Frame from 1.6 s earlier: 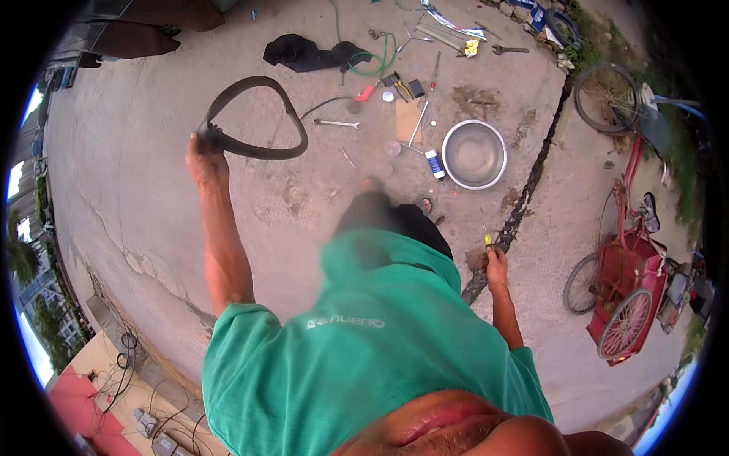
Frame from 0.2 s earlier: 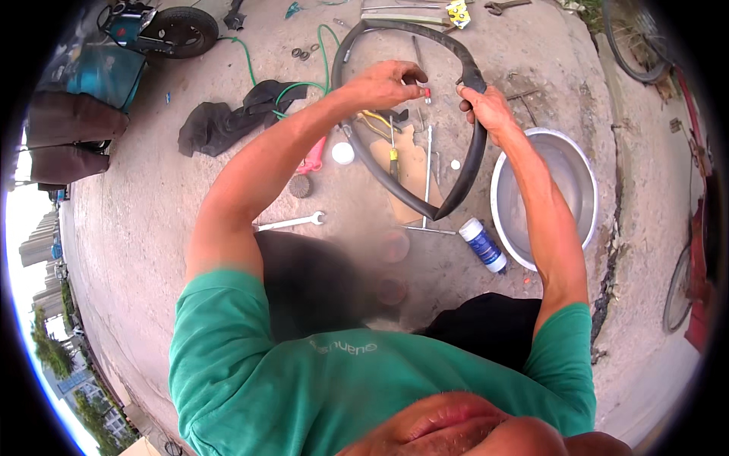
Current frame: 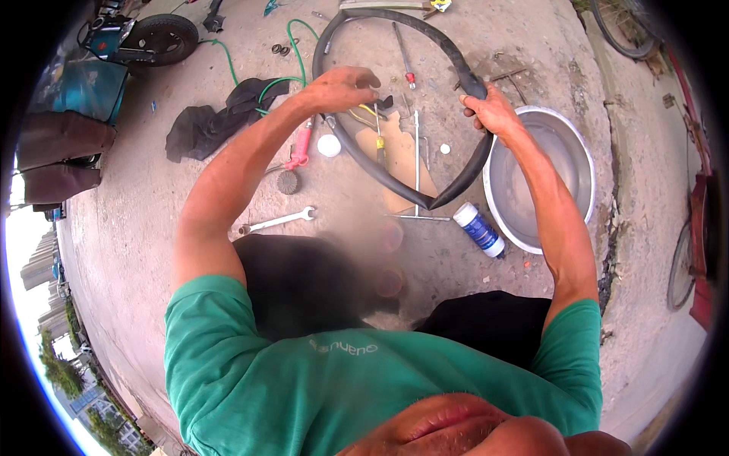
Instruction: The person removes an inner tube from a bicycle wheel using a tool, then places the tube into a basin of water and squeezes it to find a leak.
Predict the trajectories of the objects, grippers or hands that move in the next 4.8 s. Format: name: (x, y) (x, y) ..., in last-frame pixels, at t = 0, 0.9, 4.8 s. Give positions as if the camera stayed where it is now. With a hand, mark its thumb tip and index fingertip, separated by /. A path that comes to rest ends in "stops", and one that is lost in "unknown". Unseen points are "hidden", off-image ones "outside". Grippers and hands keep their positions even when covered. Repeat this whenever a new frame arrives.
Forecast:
black rubber inner tube: (402, 108) (407, 108) (410, 131)
red air inflator gun with hose: (301, 148) (308, 153) (374, 137)
left hand: (374, 95)/(373, 86) (241, 217)/(236, 213) (438, 133)/(429, 127)
right hand: (463, 97)/(470, 92) (493, 102)/(492, 102) (462, 108)/(468, 111)

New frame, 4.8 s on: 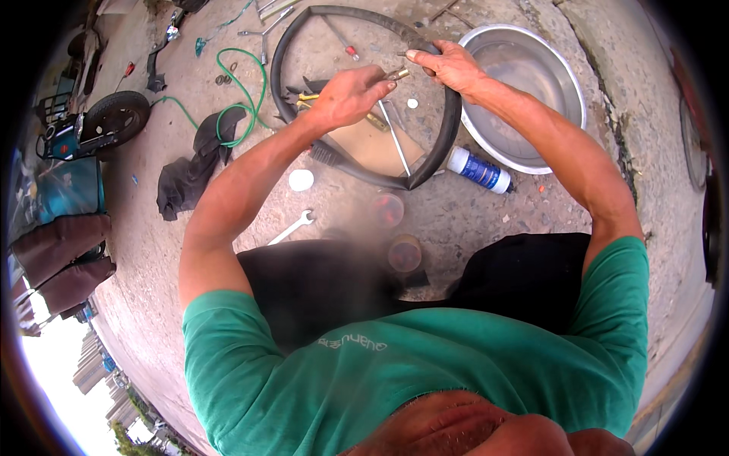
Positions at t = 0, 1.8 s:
left hand: (392, 87)/(383, 85) (384, 99)/(378, 98)
right hand: (406, 54)/(417, 55) (404, 74)/(418, 98)

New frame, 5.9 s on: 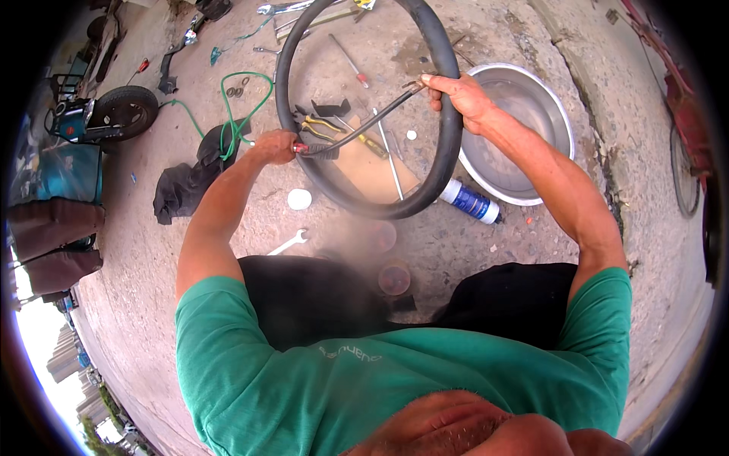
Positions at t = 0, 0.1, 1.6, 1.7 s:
right hand: (424, 80)/(424, 90) (425, 78)/(426, 88) (433, 69)/(433, 75) (433, 68)/(432, 74)

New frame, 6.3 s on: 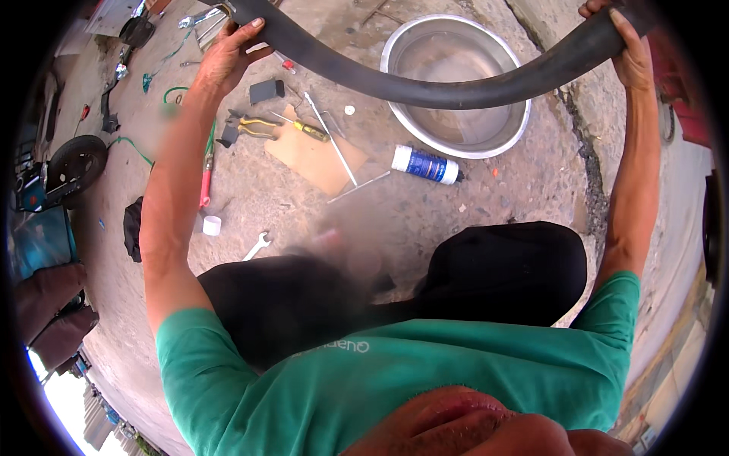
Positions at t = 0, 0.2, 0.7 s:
black rubber inner tube: (442, 93) (459, 97) (472, 105)
left hand: (248, 24)/(253, 16) (301, 17)/(297, 6) (365, 37)/(351, 18)
right hand: (626, 17)/outside (613, 37)/(610, 16) (591, 74)/(594, 59)

